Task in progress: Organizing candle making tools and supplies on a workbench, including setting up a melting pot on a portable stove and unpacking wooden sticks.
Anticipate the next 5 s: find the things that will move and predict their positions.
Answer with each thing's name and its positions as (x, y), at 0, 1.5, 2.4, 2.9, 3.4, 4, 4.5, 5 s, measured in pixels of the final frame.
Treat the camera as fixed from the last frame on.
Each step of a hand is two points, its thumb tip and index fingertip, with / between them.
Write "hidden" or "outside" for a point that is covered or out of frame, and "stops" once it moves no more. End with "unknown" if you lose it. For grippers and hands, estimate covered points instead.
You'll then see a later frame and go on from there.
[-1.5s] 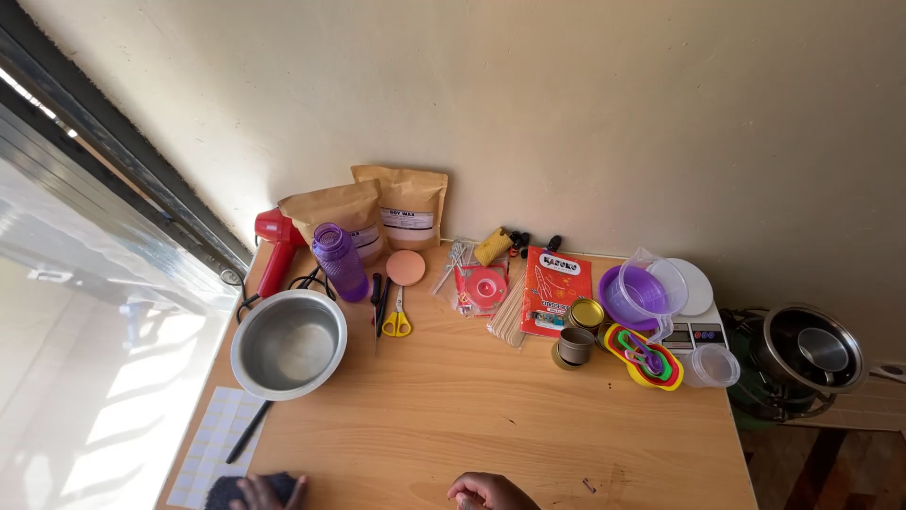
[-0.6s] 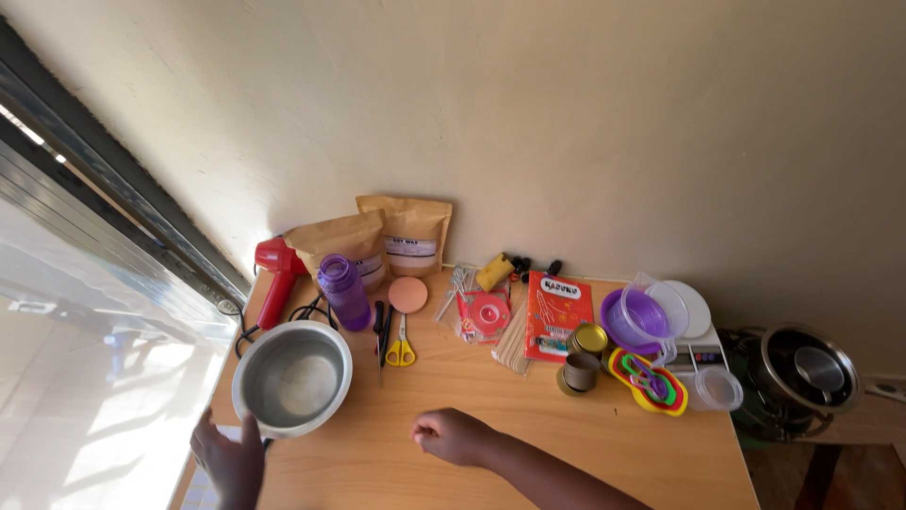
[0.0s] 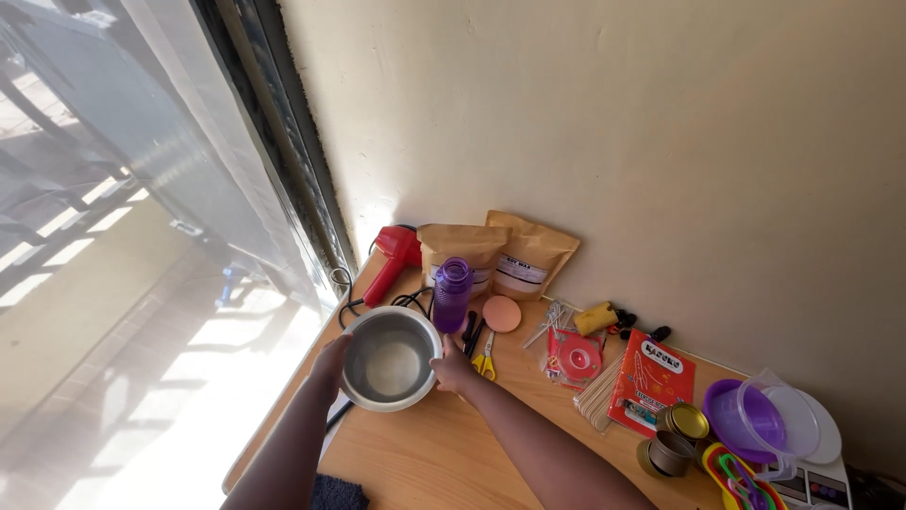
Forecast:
wide aluminium pot: (389, 358) (515, 394) (708, 501) outside outside outside outside outside
left hand: (349, 334)/(353, 341) (465, 342)/(470, 359) (656, 433)/(679, 461) (744, 495)/outside outside outside outside outside
right hand: (430, 358)/(436, 336) (580, 418)/(567, 390) outside outside outside outside outside outside

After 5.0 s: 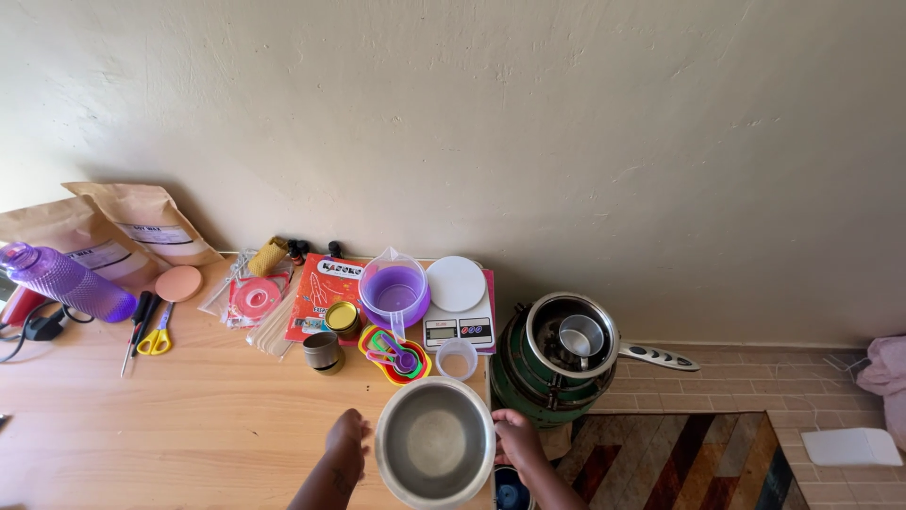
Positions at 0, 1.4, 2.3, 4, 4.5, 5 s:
long-handled steel saucepan: (572, 334) (572, 334) (568, 338) hidden (293, 441) (293, 441)
small metal mug: (580, 336) (580, 336) (575, 344) hidden (303, 451) (303, 451)
blue lighter: (311, 326) (298, 326) (392, 400) (387, 406) (410, 408) (501, 418)
left hand: (360, 420)/(369, 425) (294, 336)/(287, 328) (397, 417)/(381, 414) (395, 427)/(373, 421) (415, 426)/(393, 419) (508, 439)/(486, 429)
right hand: (498, 426)/(485, 420) (585, 379)/(575, 377) (634, 404)/(631, 400) unknown

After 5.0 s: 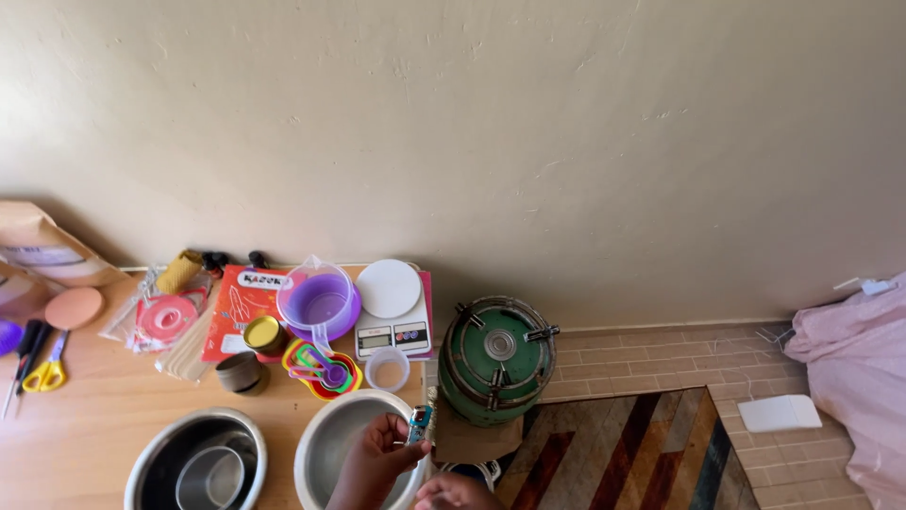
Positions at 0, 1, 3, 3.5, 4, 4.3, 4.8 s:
blue lighter: (419, 425) (481, 448) (495, 343) (501, 360) (521, 341) stops
left hand: (426, 446)/(404, 439) (488, 467)/(471, 457) (498, 358)/(492, 344) (514, 375)/(499, 370) (515, 378)/(503, 372) (516, 375)/(510, 392) (519, 385)/(502, 378)

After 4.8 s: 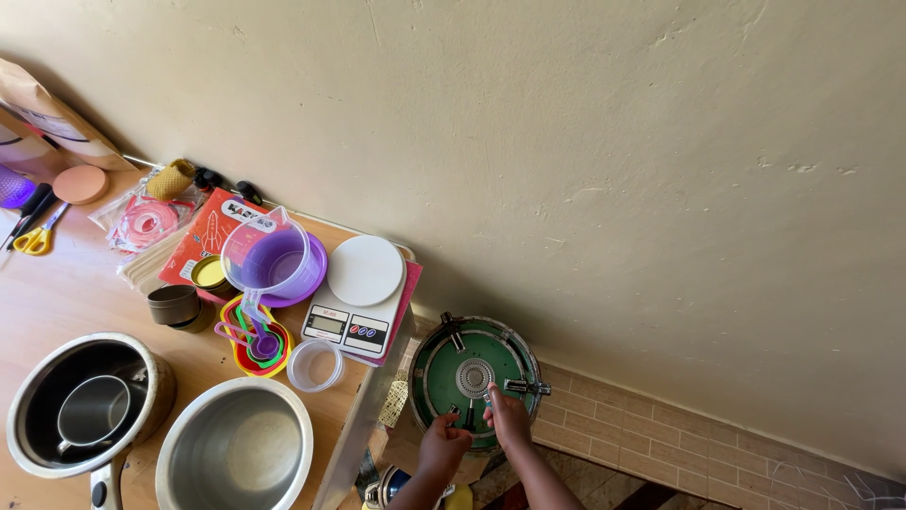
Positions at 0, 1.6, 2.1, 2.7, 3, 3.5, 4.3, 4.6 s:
blue lighter: (488, 398) (433, 414) (436, 419) (435, 420) (438, 420) (444, 418) (468, 428) hidden
left hand: (469, 437)/(457, 418) (438, 419)/(443, 423) (440, 423)/(446, 427) (441, 425)/(445, 430) (444, 425)/(448, 430) (450, 423)/(455, 429) (433, 407)/(480, 443) (462, 432)/(468, 454)

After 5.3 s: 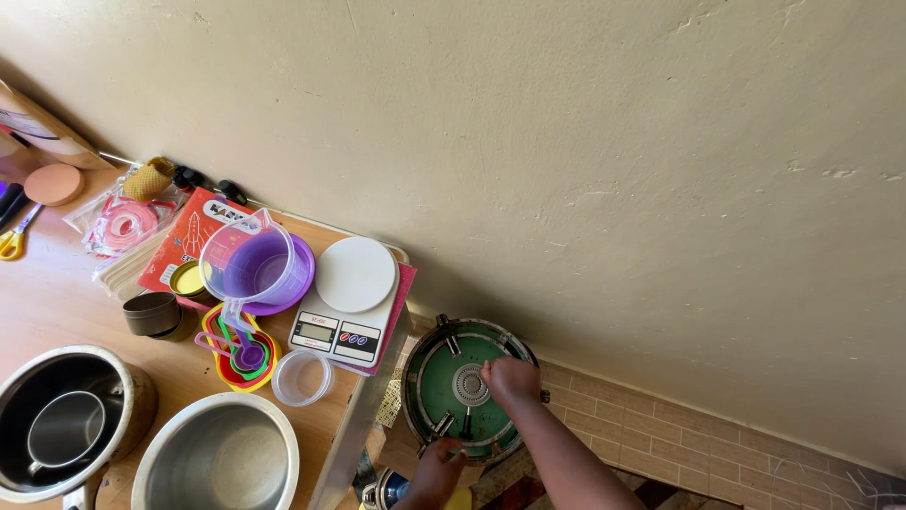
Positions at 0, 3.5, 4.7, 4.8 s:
small metal mug: (67, 429) (63, 432) (144, 369) (140, 356)
left hand: (464, 446)/(460, 442) (98, 449)/(73, 470) (130, 400)/(135, 397) (150, 384)/(151, 396)
right hand: (488, 362)/(500, 387) (399, 499)/(388, 499) (418, 488)/(404, 491) (419, 490)/(405, 493)

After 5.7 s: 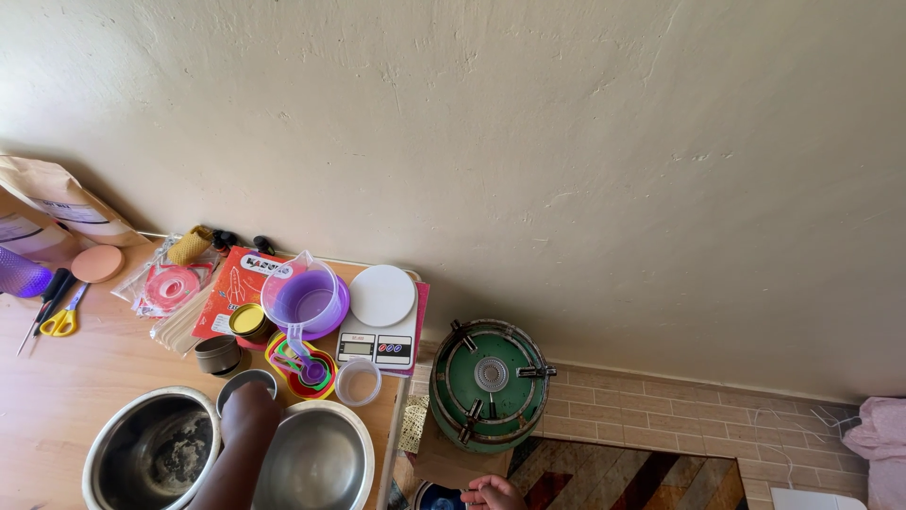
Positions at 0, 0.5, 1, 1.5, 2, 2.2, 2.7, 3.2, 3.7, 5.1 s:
long-handled steel saucepan: (153, 450) (153, 450) (153, 450) (153, 450) (149, 464) (149, 464) (150, 461) (113, 454) (202, 363) (513, 361)
small metal mug: (248, 387) (252, 405) stops
left hand: (277, 403)/(270, 413) (235, 412)/(212, 406) unknown
right hand: (480, 479)/(468, 485) (470, 475)/(460, 482) (475, 479)/(463, 485) (372, 479)/(366, 489) outside outside outside/(234, 509) outside outside/(261, 475) unknown

